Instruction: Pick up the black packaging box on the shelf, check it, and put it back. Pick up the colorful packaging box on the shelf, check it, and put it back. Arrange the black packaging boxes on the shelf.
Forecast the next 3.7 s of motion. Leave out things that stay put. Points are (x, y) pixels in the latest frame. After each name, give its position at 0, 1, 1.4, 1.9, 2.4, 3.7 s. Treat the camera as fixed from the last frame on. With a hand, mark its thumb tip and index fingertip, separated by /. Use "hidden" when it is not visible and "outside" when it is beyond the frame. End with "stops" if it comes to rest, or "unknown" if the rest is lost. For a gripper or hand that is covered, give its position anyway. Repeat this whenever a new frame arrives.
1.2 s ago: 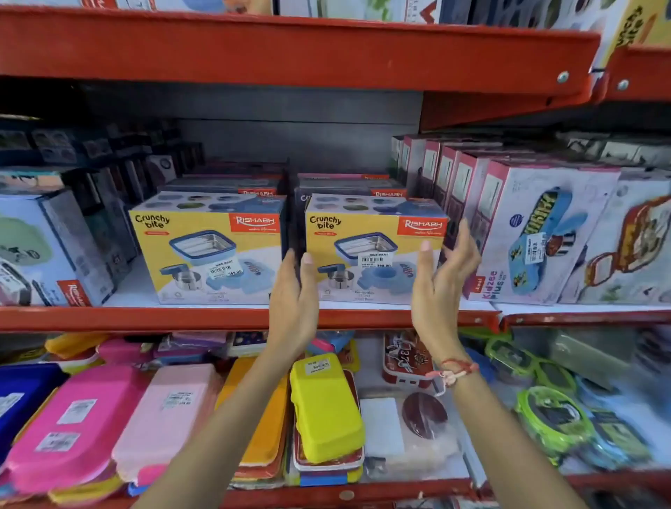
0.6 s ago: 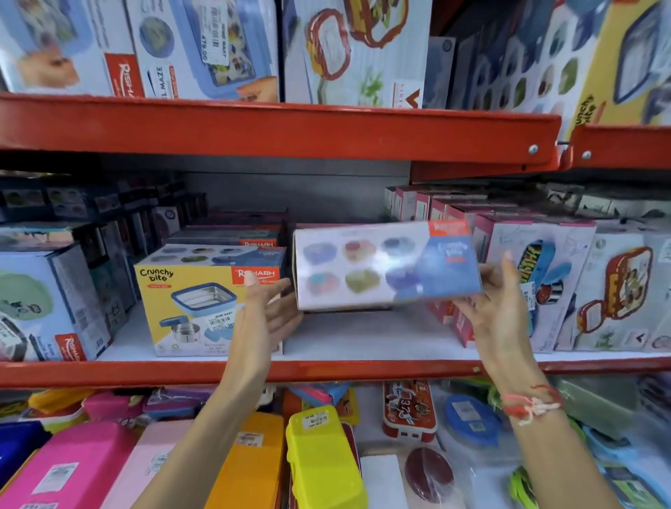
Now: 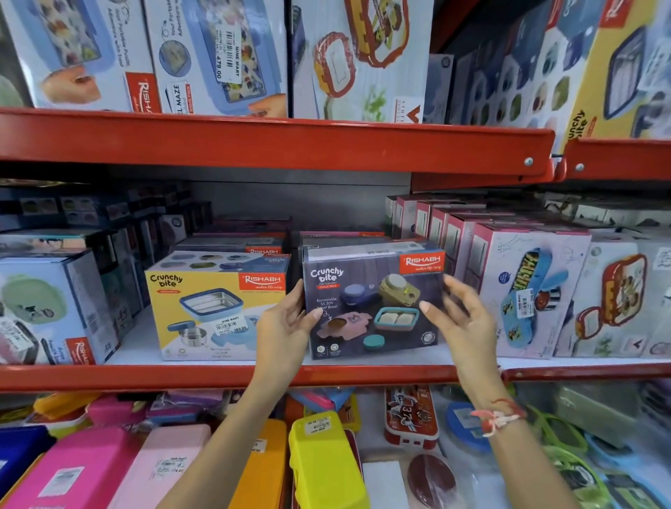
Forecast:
yellow and black Crunchy Bite box: (374, 300) (358, 307) stops
yellow and black Crunchy Bite box: (218, 306) (218, 306) (218, 306) (187, 275) (178, 294) (195, 307)
left hand: (317, 314)/(302, 277) (198, 319)/(214, 308) (100, 271)/(135, 290) (36, 264)/(92, 286) (89, 303)/(113, 271) (74, 307)/(104, 283)
right hand: (423, 310)/(439, 278) (327, 318)/(323, 304) (256, 279)/(284, 267) (259, 257)/(247, 255) (199, 284)/(235, 258) (231, 318)/(267, 277)

